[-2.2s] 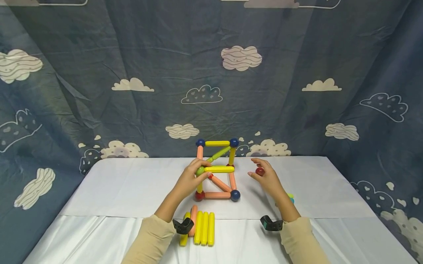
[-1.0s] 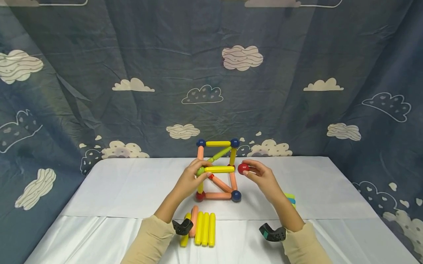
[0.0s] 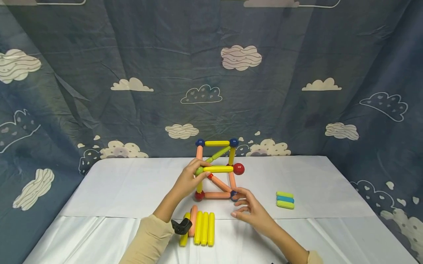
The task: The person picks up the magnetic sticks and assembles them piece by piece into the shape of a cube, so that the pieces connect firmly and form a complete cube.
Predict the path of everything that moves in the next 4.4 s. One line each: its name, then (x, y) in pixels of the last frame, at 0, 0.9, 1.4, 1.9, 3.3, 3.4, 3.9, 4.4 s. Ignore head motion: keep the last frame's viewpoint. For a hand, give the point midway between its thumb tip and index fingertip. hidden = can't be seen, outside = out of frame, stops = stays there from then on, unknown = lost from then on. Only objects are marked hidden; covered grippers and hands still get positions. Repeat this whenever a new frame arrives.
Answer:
long yellow magnetic stick: (211, 229) (214, 225) (239, 187) (237, 183) stops
long yellow magnetic stick: (184, 231) (184, 231) (184, 231) (184, 231) (186, 229) (185, 231) (182, 218) (192, 194)
short green magnetic stick: (285, 205) (285, 205) (285, 205) (285, 205) (284, 205) (284, 205) (270, 203) (238, 196)
left hand: (216, 169) (217, 169) (216, 169) (216, 169) (197, 222) (197, 223) (192, 204) (196, 190)
right hand: (238, 198) (216, 216) (241, 183) (241, 178) (284, 203) (284, 204) (270, 200) (242, 196)

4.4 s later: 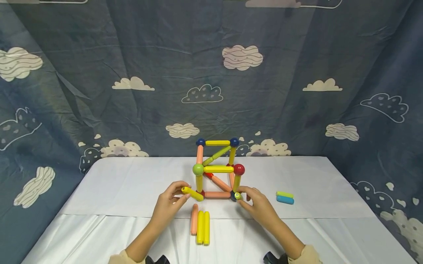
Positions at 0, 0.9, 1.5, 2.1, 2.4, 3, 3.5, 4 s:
long yellow magnetic stick: (192, 194) (216, 188) (213, 193) (216, 189) (218, 186) (214, 180) stops
short green magnetic stick: (238, 196) (230, 191) (228, 192) (229, 193) (230, 191) stops
left hand: (196, 189) (218, 185) (225, 189) (227, 186) (217, 175) (211, 170) stops
right hand: (243, 195) (230, 191) (229, 191) (226, 190) (226, 189) (224, 185) (234, 175) (242, 170)

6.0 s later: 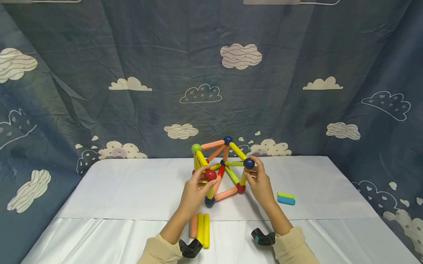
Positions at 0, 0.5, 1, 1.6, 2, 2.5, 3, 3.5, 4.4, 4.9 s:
red magnetic ball: (210, 175) (197, 169) stops
long yellow magnetic stick: (210, 191) (197, 184) stops
long yellow magnetic stick: (207, 231) (207, 231) (207, 231) (209, 232) (213, 186) (217, 169) stops
long pink magnetic stick: (193, 225) (193, 225) (193, 225) (193, 225) (193, 225) (193, 225) (193, 225) (193, 225) (186, 225) (185, 209)
short blue magnetic stick: (286, 201) (286, 201) (286, 201) (286, 201) (286, 201) (286, 201) (286, 201) (287, 201) (287, 202) (274, 201)
left hand: (220, 173) (205, 167) (205, 167) (204, 167) (204, 168) (204, 168) (204, 167) (194, 181) (202, 215) (195, 196)
right hand: (253, 164) (244, 170) (222, 199) (217, 227) (221, 188) (227, 171) (223, 171) (257, 179) (287, 201) (277, 199)

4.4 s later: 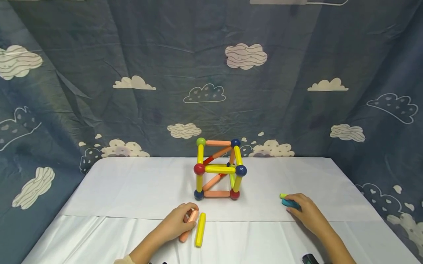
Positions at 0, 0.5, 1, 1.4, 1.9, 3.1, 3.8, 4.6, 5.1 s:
long pink magnetic stick: (189, 225) (188, 209) (204, 190) (212, 190) (217, 188) (215, 188) (214, 181) stops
short blue magnetic stick: (290, 204) (277, 202) (242, 196) (229, 194) (230, 192) (228, 191) (226, 188) (227, 187) (230, 189)
left hand: (204, 215) (198, 196) (208, 185) (213, 185) (219, 185) (227, 185) (210, 170) (210, 170) (207, 174)
right hand: (290, 203) (279, 201) (245, 196) (232, 193) (230, 191) (225, 190) (223, 184) (225, 183) (232, 187)

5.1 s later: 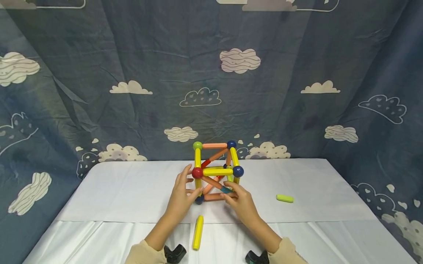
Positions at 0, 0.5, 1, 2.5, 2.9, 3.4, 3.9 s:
long yellow magnetic stick: (198, 232) (198, 232) (194, 230) (209, 142) (212, 145) (210, 146) (211, 152)
short green magnetic stick: (285, 199) (285, 199) (280, 199) (227, 160) (228, 160) hidden hidden
left hand: (204, 176) (209, 217) (209, 219) (212, 136) (214, 137) (209, 139) (210, 148)
right hand: (229, 189) (273, 192) (283, 197) (230, 159) (229, 158) (220, 149) (218, 153)

